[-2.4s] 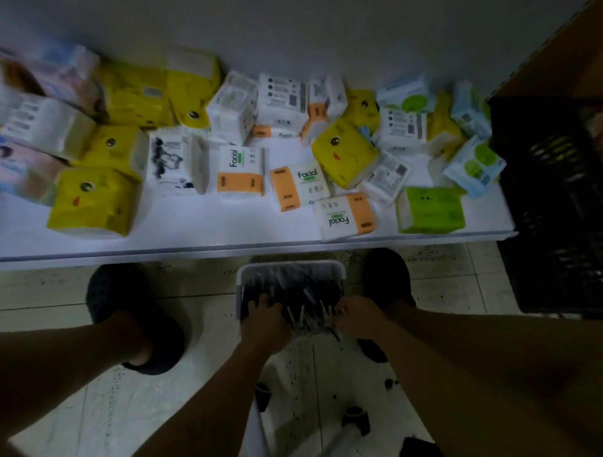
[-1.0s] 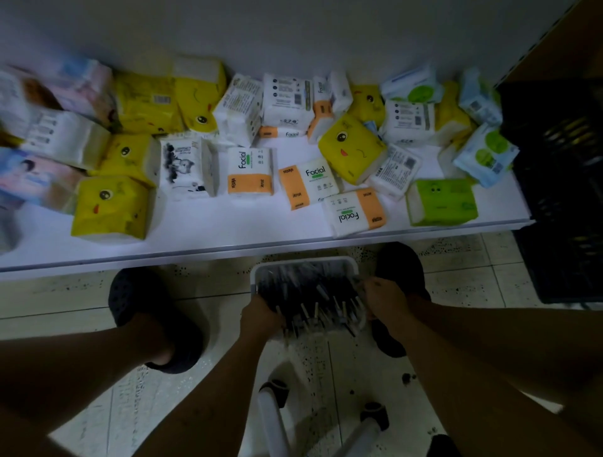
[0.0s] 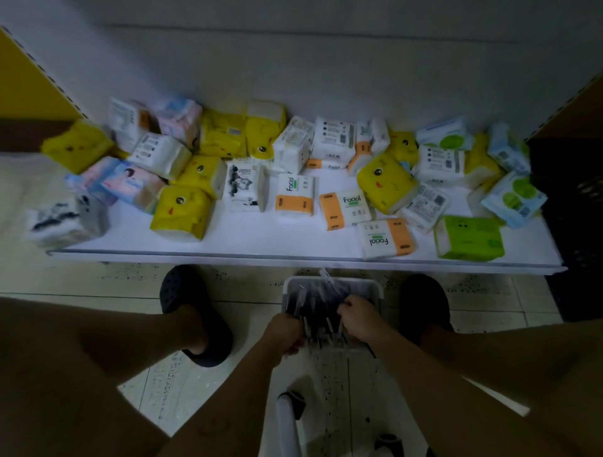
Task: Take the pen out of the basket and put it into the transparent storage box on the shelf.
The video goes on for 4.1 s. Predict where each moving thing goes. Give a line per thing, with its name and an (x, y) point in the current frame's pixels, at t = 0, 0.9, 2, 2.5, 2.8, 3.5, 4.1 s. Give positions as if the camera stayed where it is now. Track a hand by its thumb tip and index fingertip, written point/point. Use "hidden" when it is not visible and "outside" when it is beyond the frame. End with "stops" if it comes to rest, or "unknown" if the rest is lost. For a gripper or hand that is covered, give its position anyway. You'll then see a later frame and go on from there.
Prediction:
black pen with clear cap: (301, 303) (164, 70) hidden hidden hidden hidden hidden
black pen with clear cap: (336, 289) (239, 68) hidden hidden hidden hidden hidden
left hand: (299, 328)/(305, 331) (140, 82)/(163, 79) unknown
right hand: (339, 304)/(338, 319) (219, 68)/(195, 103) unknown

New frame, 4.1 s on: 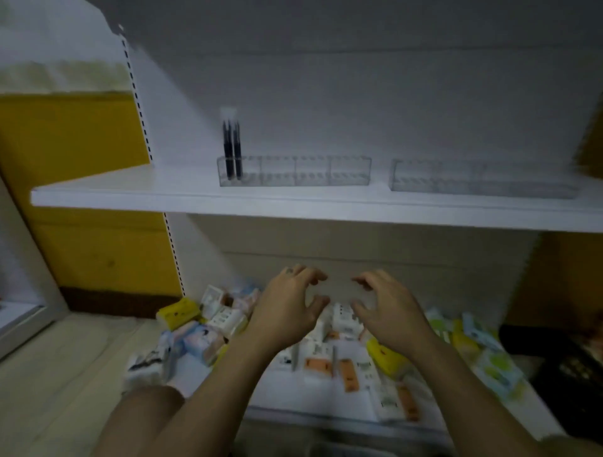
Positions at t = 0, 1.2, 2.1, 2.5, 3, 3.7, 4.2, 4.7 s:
black pen with clear cap: hidden hidden hidden hidden (345, 406) (299, 228) (260, 151) (250, 104)
black pen with clear cap: hidden hidden hidden hidden (386, 418) (326, 238) (307, 123) (286, 113)
left hand: (330, 292)/(327, 272) outside outside outside (340, 408)/(348, 416) (294, 230)/(306, 239) (270, 110)/(279, 95) (259, 72)/(256, 50)
right hand: (350, 298)/(350, 276) outside outside outside (396, 440)/(386, 442) (325, 241)/(312, 257) (302, 117)/(295, 122) (277, 87)/(280, 68)

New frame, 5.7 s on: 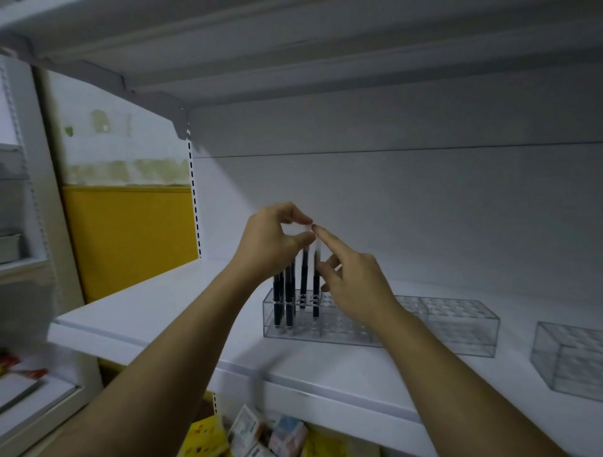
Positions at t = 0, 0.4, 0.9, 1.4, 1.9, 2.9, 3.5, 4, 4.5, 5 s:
left hand: (314, 231)/(313, 223) (313, 228)/(311, 223) (308, 247)/(306, 224) (330, 342)/(325, 304) outside outside outside outside outside outside
right hand: (316, 260)/(314, 218) (316, 258)/(313, 219) (308, 272)/(317, 212) (355, 357)/(361, 294) outside outside outside outside outside outside

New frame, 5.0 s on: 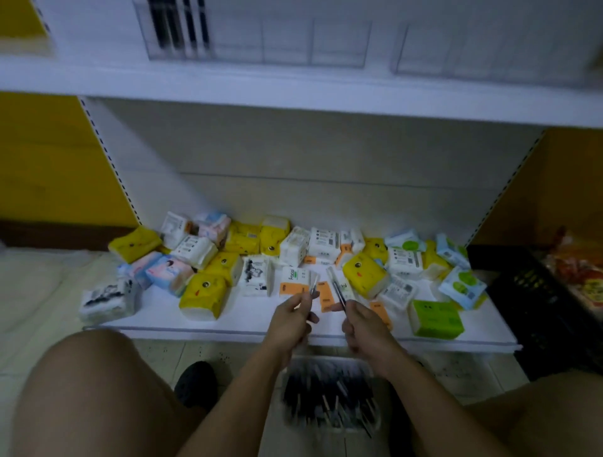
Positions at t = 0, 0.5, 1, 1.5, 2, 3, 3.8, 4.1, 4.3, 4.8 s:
black pen with clear cap: (311, 292) (279, 151) outside outside outside (187, 5) stops
black pen with clear cap and pale end: (338, 292) (321, 159) (298, 6) outside outside (200, 5) stops
left hand: (308, 291)/(321, 296) (276, 137)/(295, 150) outside outside outside outside (314, 215)/(313, 189) (332, 297)/(326, 273) (332, 339)/(326, 322) (317, 397)/(309, 407)
right hand: (347, 302)/(331, 311) (322, 163)/(302, 171) outside outside outside outside (331, 219)/(334, 187) (343, 308)/(344, 279) (351, 345)/(353, 326) (356, 397)/(361, 398)

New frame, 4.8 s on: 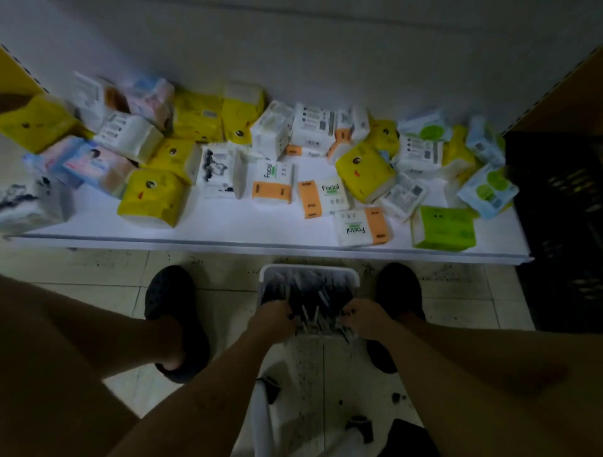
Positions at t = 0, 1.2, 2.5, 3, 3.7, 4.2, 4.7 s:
black pen with clear cap: hidden hidden (277, 210) outside hidden hidden hidden
black pen with clear cap and pale end: hidden hidden (327, 214) outside hidden hidden hidden
left hand: (294, 318)/(285, 325) (295, 312)/(294, 309) (269, 220)/(273, 232) outside unknown
right hand: (338, 318)/(344, 319) (337, 316)/(334, 317) (325, 244)/(313, 238) outside unknown

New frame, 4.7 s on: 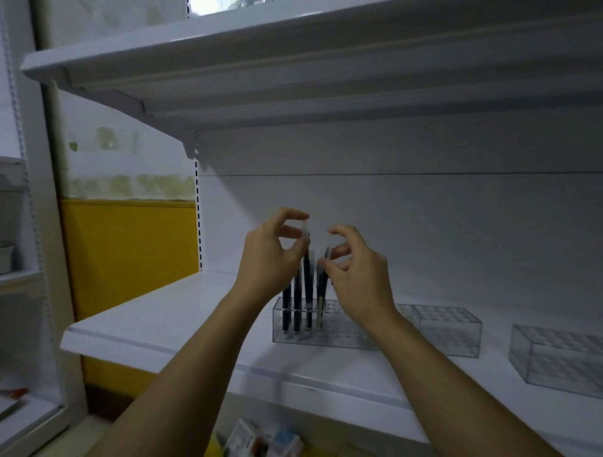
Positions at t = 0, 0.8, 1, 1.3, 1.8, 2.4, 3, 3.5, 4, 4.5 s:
black pen with clear cap: (307, 266) (307, 292) stops
black pen with clear cap and pale end: (323, 281) (317, 293) stops
left hand: (309, 235)/(308, 215) (306, 289)/(307, 248) (326, 330)/(324, 289) (396, 451)/(393, 409) outside outside outside outside outside outside
right hand: (319, 256)/(325, 230) (328, 315)/(348, 249) (354, 347)/(366, 284) (426, 456)/(424, 391) outside outside outside outside outside outside

